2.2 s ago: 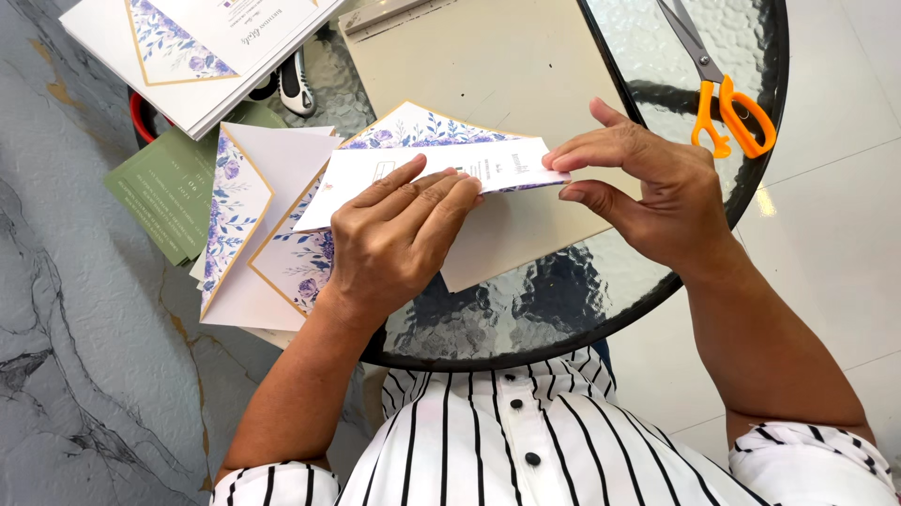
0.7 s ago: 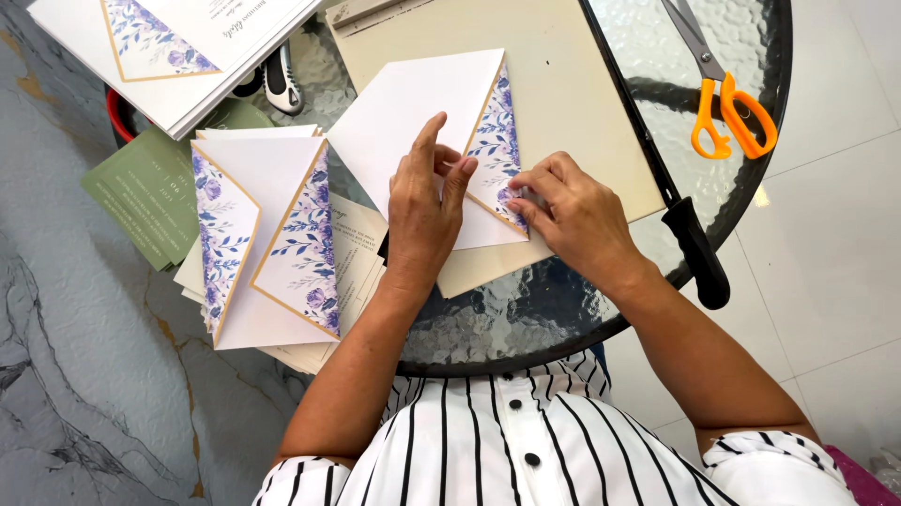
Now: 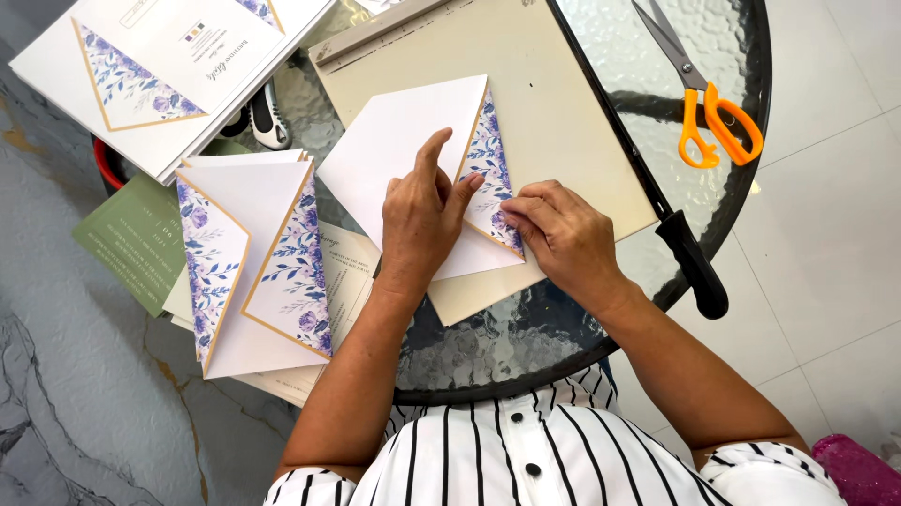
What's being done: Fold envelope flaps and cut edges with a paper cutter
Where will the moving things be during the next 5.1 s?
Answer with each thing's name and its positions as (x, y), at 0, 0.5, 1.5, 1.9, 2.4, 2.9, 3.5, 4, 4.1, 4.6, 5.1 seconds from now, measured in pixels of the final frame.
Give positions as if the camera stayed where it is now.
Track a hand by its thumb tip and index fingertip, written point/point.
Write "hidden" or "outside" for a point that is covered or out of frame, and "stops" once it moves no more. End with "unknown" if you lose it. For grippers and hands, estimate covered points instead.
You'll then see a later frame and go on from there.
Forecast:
left hand: (479, 176)/(445, 131) (463, 181)/(473, 167) (482, 192)/(474, 166) (463, 188)/(473, 181) stops
right hand: (508, 210)/(504, 205) (499, 157)/(508, 156) (481, 79)/(492, 80) (496, 147)/(502, 141) (497, 161)/(509, 166) (510, 216)/(521, 226) (549, 218)/(553, 220) (507, 202)/(516, 203) (502, 185)/(510, 184) (477, 100)/(486, 98) (485, 99)/(490, 103)

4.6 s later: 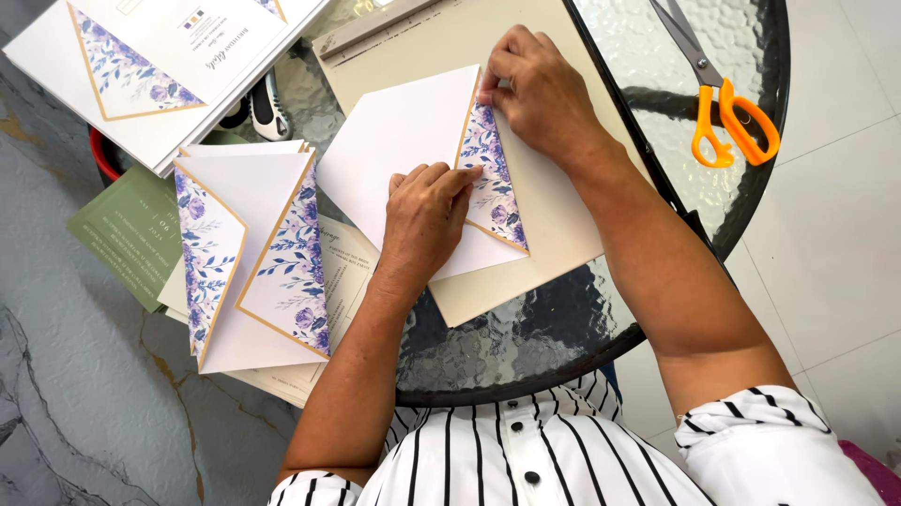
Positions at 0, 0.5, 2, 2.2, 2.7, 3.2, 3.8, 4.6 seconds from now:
white envelope with purple floral flaps: (428, 169) (431, 170) (599, 122) (580, 139) (583, 242) (529, 243) (531, 225) (540, 233)
left hand: (468, 184)/(477, 174) (467, 182)/(478, 176) (456, 189)/(408, 129) (480, 205)/(463, 162) (495, 240)/(495, 198) (473, 210)/(470, 191) (452, 197)/(462, 163) (479, 219)/(468, 193)
right hand: (484, 93)/(493, 92) (491, 92)/(497, 96) (578, 211)/(577, 206) (522, 278)/(512, 260) (691, 154)/(626, 192) (541, 299)/(517, 203) (533, 248)/(533, 181) (546, 235)/(551, 195)

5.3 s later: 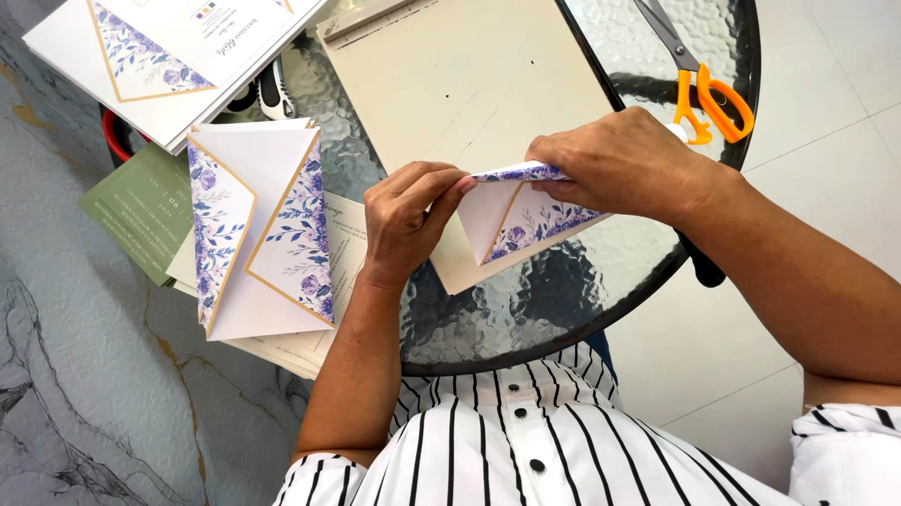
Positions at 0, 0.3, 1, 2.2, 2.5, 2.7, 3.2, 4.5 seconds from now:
white envelope with purple floral flaps: (532, 204) (532, 200) (537, 201) (530, 211) (527, 210) (525, 215) (516, 213) (493, 205)
left hand: (471, 178)/(470, 179) (463, 167)/(467, 166) (510, 177)/(509, 166) (504, 174)/(500, 172) (489, 173)/(489, 170) (511, 170)/(515, 164) (496, 173)/(498, 173) (498, 178)/(501, 171)
right hand: (545, 182)/(548, 163) (543, 170)/(550, 157) (547, 176)/(552, 164) (547, 184)/(576, 169) (555, 183)/(581, 166) (552, 181)/(580, 167) (552, 177)/(569, 168) (556, 165)/(538, 151)

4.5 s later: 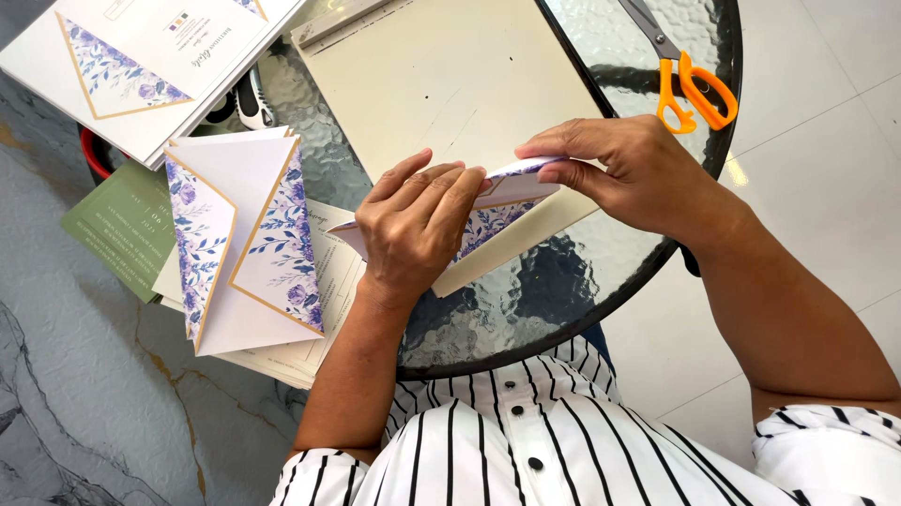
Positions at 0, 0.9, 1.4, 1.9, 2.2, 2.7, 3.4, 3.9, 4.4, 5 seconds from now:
white envelope with purple floral flaps: (479, 208) (478, 217) (480, 113) (436, 139) stops
left hand: (482, 180)/(485, 173) (484, 183)/(486, 184) (462, 157)/(453, 122) (465, 146)/(431, 105) (450, 152)/(459, 132) (450, 153)/(458, 139) (452, 151)/(458, 139) (456, 164)/(462, 144) stops
right hand: (540, 165)/(521, 151) (518, 184)/(502, 169) (547, 133)/(549, 106) (490, 169)/(492, 151) (495, 153)/(495, 147) (482, 101)/(484, 107) (477, 44)/(476, 39) (486, 117)/(488, 116) (495, 163)/(504, 168) (504, 199)/(516, 202)

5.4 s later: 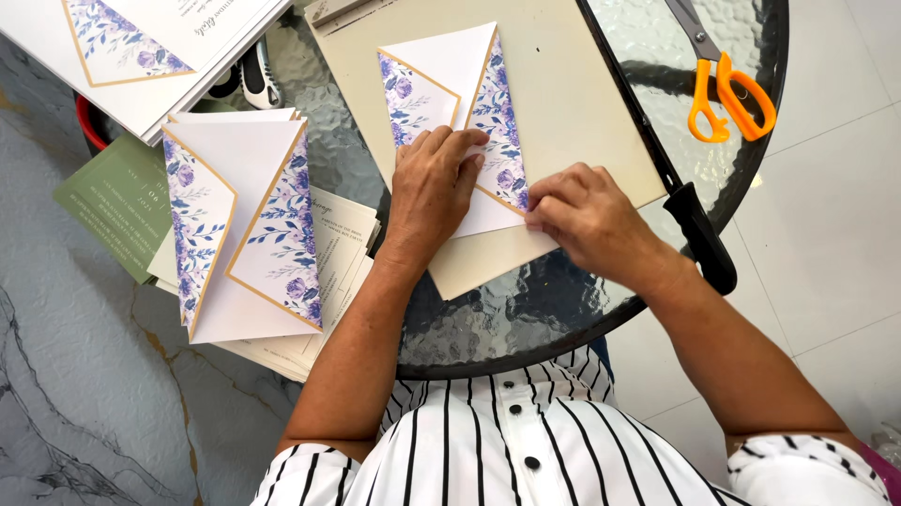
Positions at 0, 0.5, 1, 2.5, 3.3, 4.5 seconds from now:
left hand: (474, 154)/(485, 138) (475, 154)/(483, 142) (471, 154)/(484, 137) (469, 152)/(480, 142) (467, 155)/(480, 144) (404, 135)/(426, 93)
right hand: (529, 219)/(538, 221) (516, 130)/(525, 134) (523, 175)/(534, 188) (507, 125)/(516, 123) (495, 63)/(503, 57) (518, 118)/(504, 102)

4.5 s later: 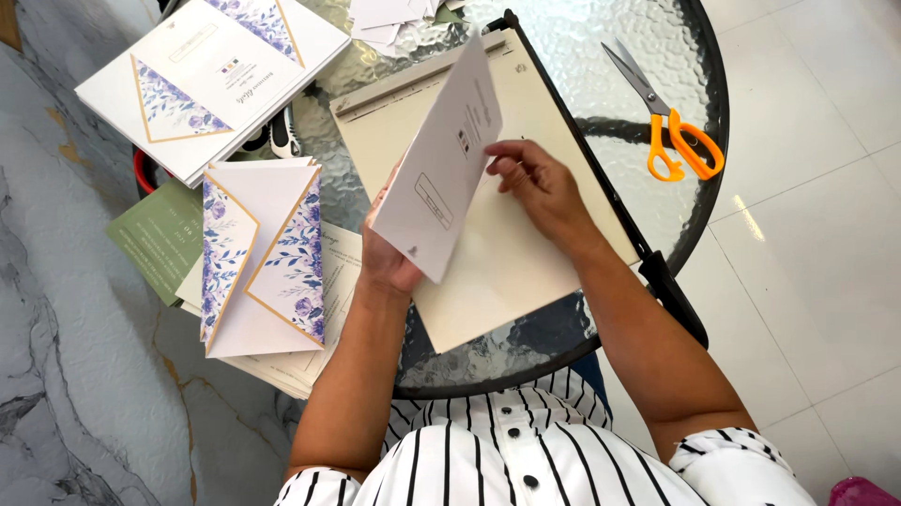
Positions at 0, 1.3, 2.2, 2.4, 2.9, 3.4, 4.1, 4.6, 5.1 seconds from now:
white envelope with purple floral flaps: (441, 162) (248, 262) (260, 260) (257, 225) (480, 187) (489, 179) (508, 219) stops
stack of folded floral envelopes: (263, 257) (263, 257) (280, 243) (263, 190) (479, 160) (495, 155) (509, 206) stops
left hand: (403, 175)/(422, 142) (252, 269)/(235, 232) (254, 226)/(178, 189) (218, 207)/(117, 168) (430, 210)/(376, 150) (422, 205)/(411, 209) (438, 242)/(428, 208) (418, 233)/(437, 214) (412, 221)/(434, 209)
right hand: (498, 160)/(488, 149) (360, 257)/(361, 200) (264, 262)/(302, 188) (315, 222)/(315, 185) (492, 198)/(510, 143) (496, 202)/(507, 181) (561, 191)/(557, 183) (564, 212)/(558, 204) (556, 213)/(547, 198)

